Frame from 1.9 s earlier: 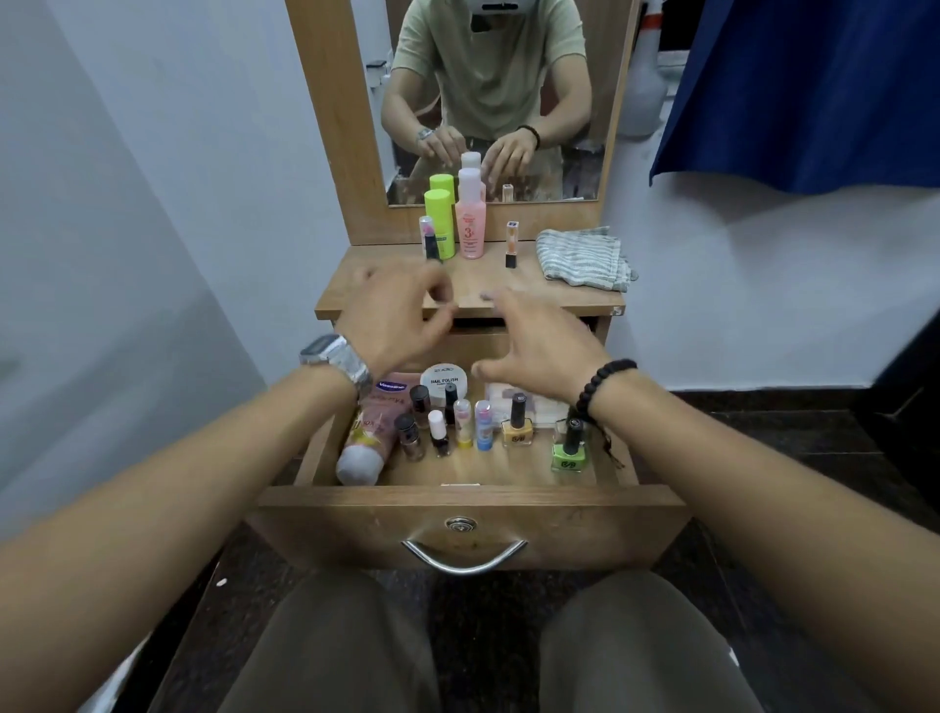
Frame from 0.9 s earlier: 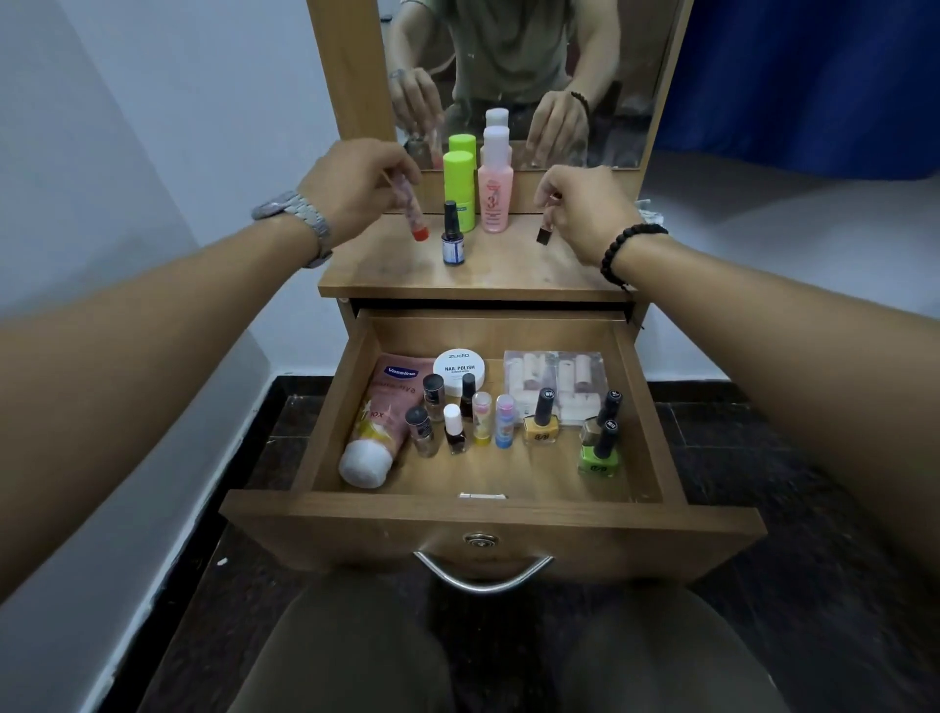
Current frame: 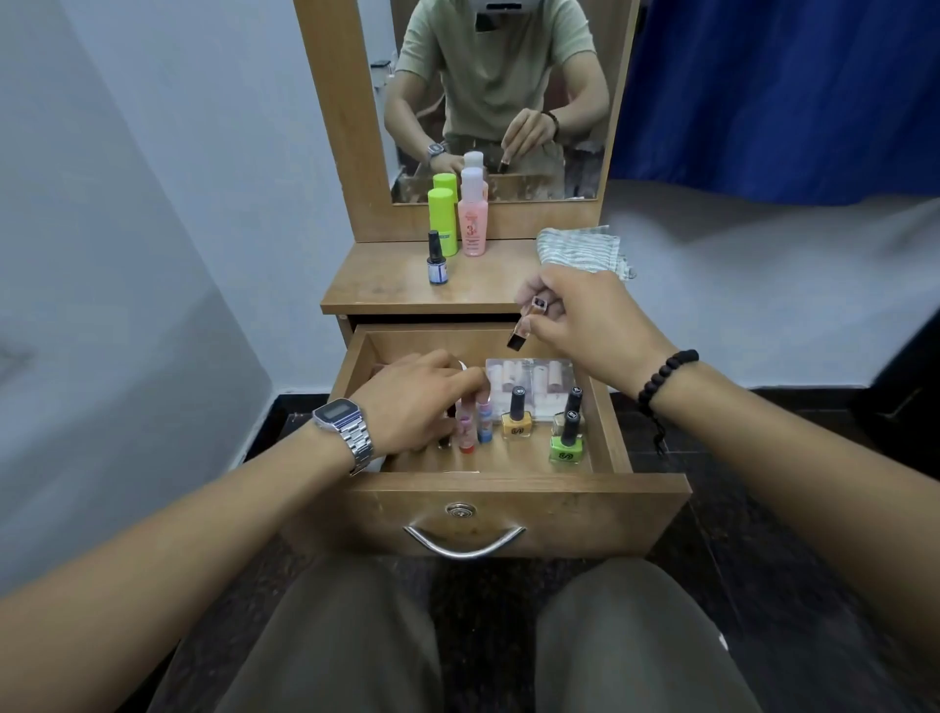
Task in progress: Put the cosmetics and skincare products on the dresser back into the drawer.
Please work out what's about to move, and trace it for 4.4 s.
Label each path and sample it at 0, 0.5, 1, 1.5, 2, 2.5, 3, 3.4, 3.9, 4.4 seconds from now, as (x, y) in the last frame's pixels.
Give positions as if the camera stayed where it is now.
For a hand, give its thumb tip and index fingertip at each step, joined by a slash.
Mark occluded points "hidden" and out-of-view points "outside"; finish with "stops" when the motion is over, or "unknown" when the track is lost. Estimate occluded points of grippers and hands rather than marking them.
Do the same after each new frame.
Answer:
slim peach lipstick with black base: (526, 325) (528, 332) (448, 391) (407, 449) stops
blue nail polish bottle with black cap: (436, 260) (436, 260) (436, 260) (436, 260) (436, 260) (436, 260) (438, 267) (470, 306) (484, 360) (509, 442)
left hand: (462, 422)/(481, 392) (461, 418)/(483, 395) (384, 388)/(398, 377) (366, 402)/(384, 385) (360, 402)/(378, 386) (416, 282)/(421, 253) (434, 255)/(446, 251) (472, 295)/(476, 279) (485, 375)/(489, 353) (459, 349)/(462, 360)
right hand: (527, 319)/(518, 304) (532, 326)/(520, 310) (458, 379)/(447, 373) (407, 432)/(389, 424) (409, 435)/(392, 421) (468, 377)/(445, 376) (525, 359)/(496, 366) (528, 366)/(516, 323) (472, 386)/(491, 381) (510, 450)/(514, 432)

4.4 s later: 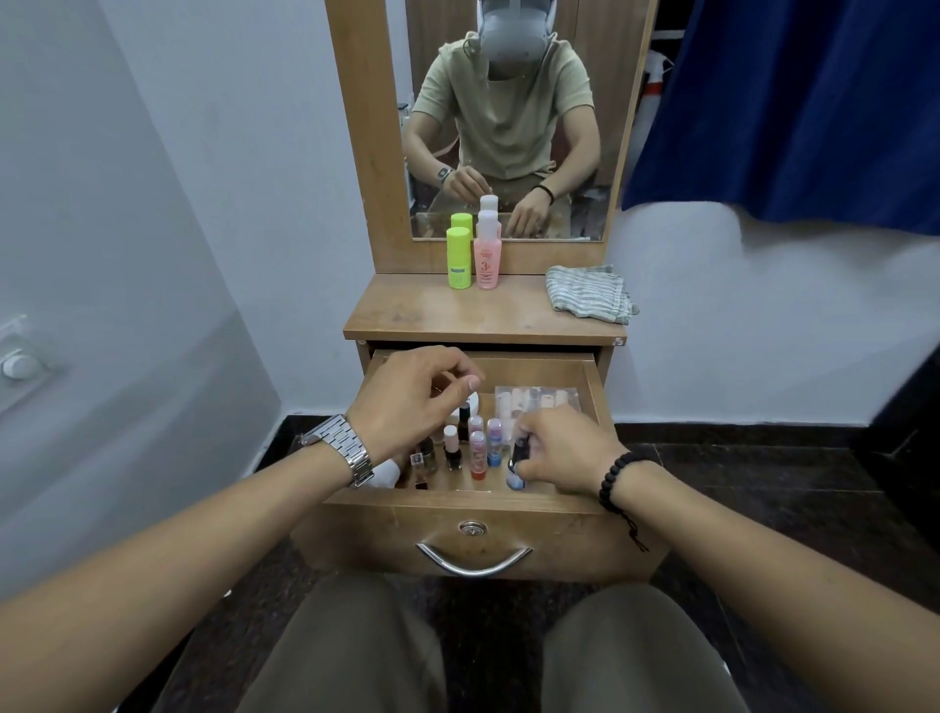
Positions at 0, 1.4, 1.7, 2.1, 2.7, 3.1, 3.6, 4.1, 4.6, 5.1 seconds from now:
lime green bottle: (458, 257) (458, 257) (458, 257) (452, 266) (443, 437) (445, 465) stops
pink bottle with pale cap: (488, 251) (488, 251) (488, 251) (490, 255) (541, 311) (563, 423) (536, 475) (530, 486) (544, 491) hidden
left hand: (476, 376)/(478, 386) (455, 251)/(443, 222) (468, 244)/(465, 212) (461, 257)/(448, 234) (452, 437)/(463, 375) (442, 471)/(465, 422) (443, 478)/(468, 436) (445, 432)/(457, 419) (431, 440)/(445, 442) (428, 526)/(443, 430)
right hand: (519, 472)/(523, 456) (515, 311)/(505, 288) (493, 242)/(483, 191) (493, 231)/(482, 225) (558, 285)/(549, 269) (599, 406)/(585, 393) (558, 466)/(562, 461) (550, 482)/(556, 473) (567, 457)/(554, 477) (533, 531)/(523, 415)

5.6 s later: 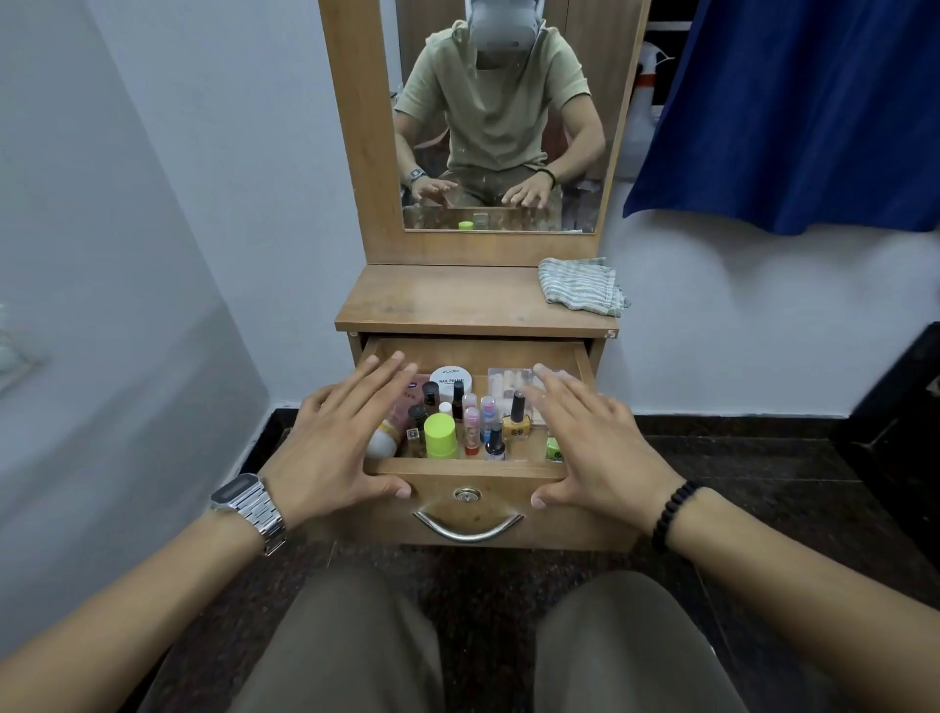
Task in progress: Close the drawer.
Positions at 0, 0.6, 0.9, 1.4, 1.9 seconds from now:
wooden drawer with metal handle: (468, 445) (471, 399) (473, 382) (476, 366) (474, 359)
left hand: (422, 496)/(409, 362) (427, 428)/(419, 321) (430, 406)/(428, 312) (434, 379)/(431, 314) (425, 359)/(426, 320)
right hand: (525, 502)/(520, 377) (519, 431)/(523, 330) (520, 409)/(525, 315) (518, 380)/(525, 320) (526, 358)/(529, 319)

